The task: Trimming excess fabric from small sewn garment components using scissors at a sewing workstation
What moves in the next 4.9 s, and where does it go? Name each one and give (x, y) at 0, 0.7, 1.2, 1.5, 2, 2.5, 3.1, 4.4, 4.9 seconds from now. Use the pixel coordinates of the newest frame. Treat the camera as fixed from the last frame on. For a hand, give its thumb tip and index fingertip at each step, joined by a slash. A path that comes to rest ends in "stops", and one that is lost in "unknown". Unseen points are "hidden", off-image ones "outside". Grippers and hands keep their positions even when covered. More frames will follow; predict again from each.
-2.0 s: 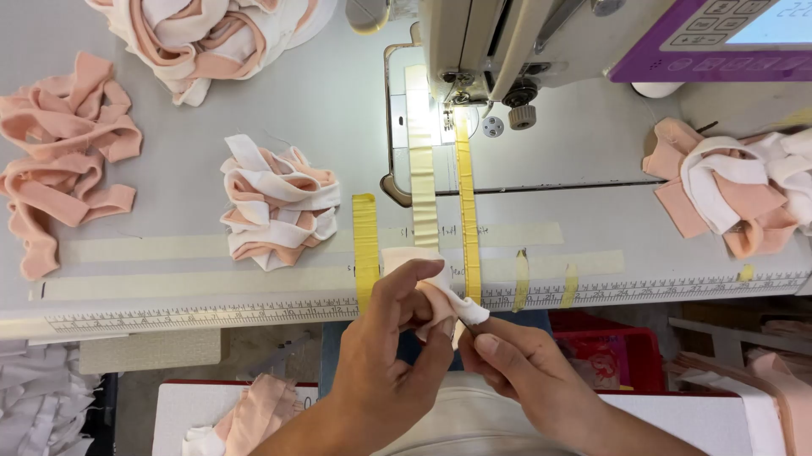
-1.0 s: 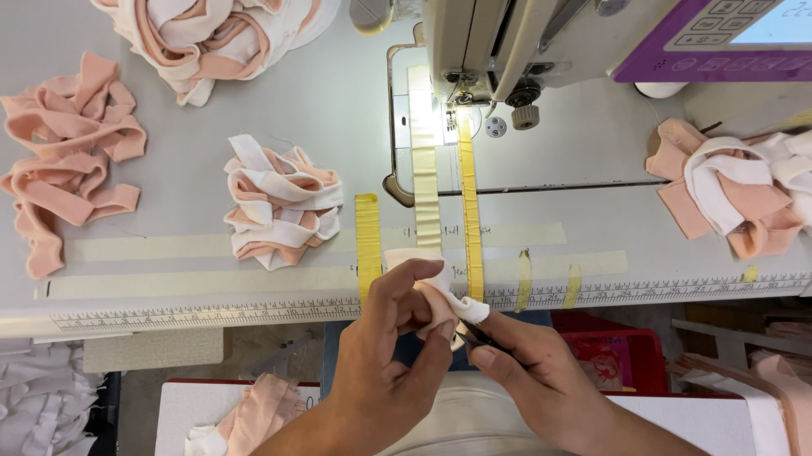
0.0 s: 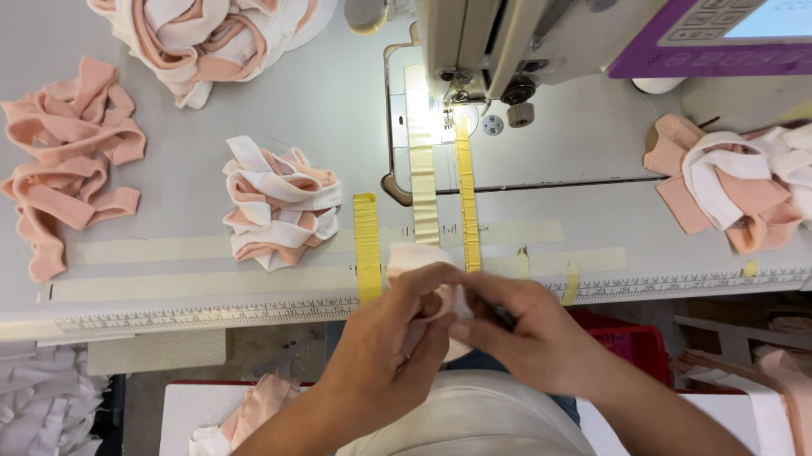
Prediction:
pink and white fabric band: (441, 294) (435, 225) (430, 222) (425, 221) (413, 234) (442, 244) (451, 248) (449, 254) (449, 254)
black thread snips: (497, 317) hidden hidden hidden (469, 238) (497, 226) (514, 243) (496, 332) (475, 308)
left hand: (437, 320)/(457, 277) (404, 261)/(400, 252) (383, 233)/(390, 208) (391, 236)/(364, 262) (396, 255)/(397, 256) (435, 267)/(434, 263) (460, 285)/(453, 291) (447, 300)/(432, 320) (452, 302)/(435, 327)
right hand: (453, 321)/(437, 300) (562, 254)/(564, 259) (694, 393)/(695, 400) unknown

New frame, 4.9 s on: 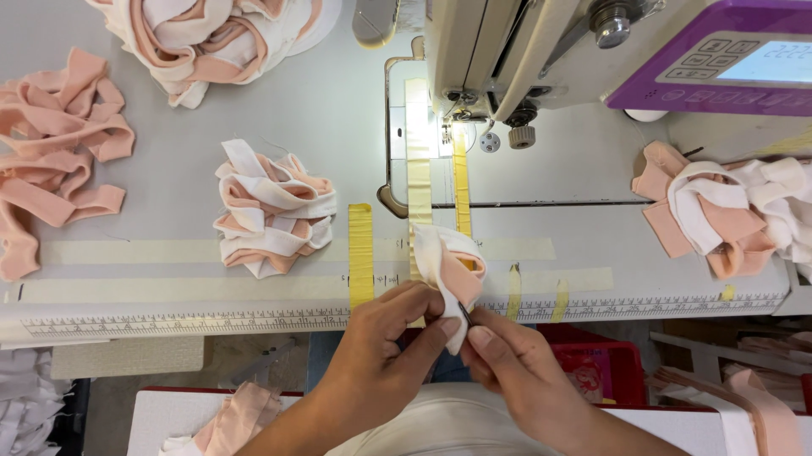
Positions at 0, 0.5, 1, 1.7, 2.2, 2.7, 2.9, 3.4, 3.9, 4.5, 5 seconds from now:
pink and white fabric band: (449, 271) (448, 294) (448, 303) (453, 291) (453, 298) (438, 273) (441, 274) (433, 261) (448, 258) (447, 264) (446, 266)
black thread snips: (471, 324) (503, 308) (489, 317) (470, 328) (497, 349) (509, 244) (514, 247) (495, 276) (483, 293) (467, 313) (470, 315)
left hand: (450, 319)/(433, 343) (382, 302)/(381, 304) (435, 293)/(433, 305) (445, 304)/(441, 323) (439, 307)/(429, 323) (429, 273)/(422, 282) (358, 233)/(371, 226) (427, 297)/(397, 291) (440, 283)/(423, 297) (442, 294)/(436, 309) (442, 296)/(438, 311)
right hand: (477, 329)/(462, 356) (467, 309)/(501, 331) (496, 323)/(478, 312) (461, 338)/(461, 358) (485, 323)/(473, 361) (468, 265)/(463, 254) (470, 256)/(485, 284) (462, 285)/(468, 290) (493, 325)/(474, 334) (469, 320)/(437, 295) (468, 325)/(440, 283)

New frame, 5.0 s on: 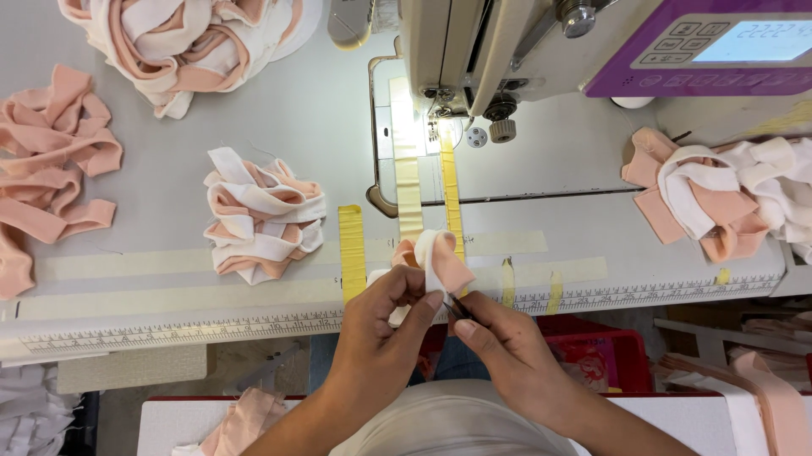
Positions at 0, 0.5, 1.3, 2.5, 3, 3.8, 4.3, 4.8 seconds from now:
pink and white fabric band: (435, 263) (434, 266) (424, 268) (449, 274) (450, 274) (452, 270) (441, 266) (434, 255)
black thread snips: (462, 312) (461, 308) (493, 276) (467, 317) (465, 318) (492, 290) (513, 259) (507, 263)
left hand: (433, 293)/(430, 309) (438, 297)/(437, 313) (381, 288)/(370, 288) (443, 289)/(439, 309) (442, 291)/(440, 305) (433, 291)/(436, 285) unknown
right hand: (460, 321)/(431, 281) (464, 317)/(441, 312) (468, 282)/(478, 301) (468, 327)/(447, 331) (470, 330)/(448, 329) (458, 293)/(483, 315) (478, 271)/(479, 273) (470, 273)/(464, 267)

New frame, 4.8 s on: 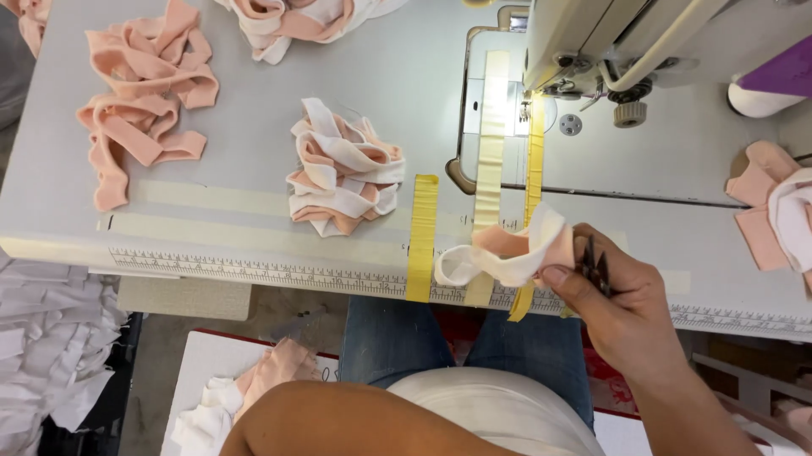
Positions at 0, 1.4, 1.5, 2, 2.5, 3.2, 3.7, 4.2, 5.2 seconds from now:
pink and white fabric band: (514, 250) (551, 267) (551, 267) (549, 269) (552, 273) (557, 276) (540, 288) (540, 292) (551, 271)
black thread snips: (595, 271) (558, 311) (558, 311) (553, 306) (562, 309) (571, 325) (599, 296) (606, 293) (568, 320)
left hand: outside/(603, 399) (538, 283)/(529, 299) (540, 283)/(530, 300) (541, 282)/(526, 303) (545, 288)/(529, 308) (550, 295)/(533, 318) (490, 269)/(500, 259) (545, 273)/(527, 296) (543, 282)/(536, 297)
right hand: (551, 274)/(545, 267) (567, 323)/(559, 341) (568, 325)/(555, 338) (569, 316)/(538, 330) (573, 322)/(550, 336) (574, 329)/(555, 342) (556, 295)/(589, 320) (563, 287)/(602, 316) (561, 325)/(531, 313)

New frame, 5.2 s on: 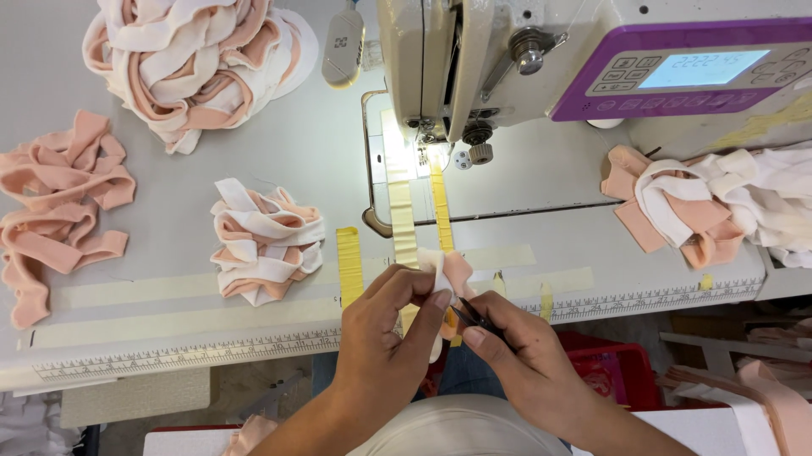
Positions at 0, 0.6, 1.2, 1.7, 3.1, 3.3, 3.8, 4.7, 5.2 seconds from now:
pink and white fabric band: (445, 281) (445, 278) (427, 259) (408, 251) (411, 255) (411, 254) (406, 266) (418, 267) (419, 267)
black thread snips: (478, 322) (475, 313) (504, 231) (508, 290) (459, 343) (457, 340) (477, 302) (482, 356) (479, 355)
left hand: (441, 292)/(438, 307) (445, 297)/(444, 312) (351, 220)/(349, 227) (432, 311)/(398, 304) (419, 313)/(412, 322) (419, 314)/(411, 321) (345, 303)/(345, 302) (430, 314)/(426, 321) (430, 319)/(425, 329)
right hand: (471, 327)/(449, 322) (472, 320)/(460, 285) (473, 241)/(489, 265) (475, 302)/(474, 296) (444, 320)/(435, 353) (443, 315)/(452, 356) (451, 312)/(469, 329) (467, 331)/(458, 367) (466, 334)/(458, 364)

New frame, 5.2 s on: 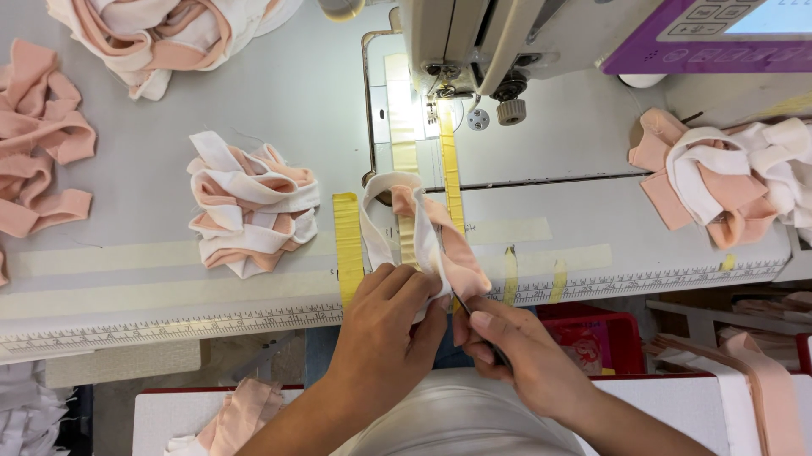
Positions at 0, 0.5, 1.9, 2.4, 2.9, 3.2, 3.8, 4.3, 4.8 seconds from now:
pink and white fabric band: (426, 242) (423, 244) (422, 246) (423, 251) (422, 253) (422, 254) (424, 259) (438, 264) (435, 260)
black thread snips: (486, 334) (473, 335) (529, 292) (461, 322) (463, 321) (465, 321) (488, 277) (497, 310) (490, 350)
left hand: (437, 299)/(431, 310) (439, 304)/(434, 320) (428, 293)/(419, 304) (438, 304)/(434, 309) (442, 309)/(435, 315) (444, 310)/(439, 318) (367, 273)/(366, 288) (437, 297)/(435, 303) (438, 305)/(426, 315)
right hand: (472, 313)/(462, 343) (470, 315)/(462, 349) (497, 293)/(491, 283) (469, 330)/(459, 348) (471, 330)/(448, 335) (469, 331)/(446, 335) (461, 290)/(458, 292) (463, 317)/(446, 311) (486, 321)/(466, 364)

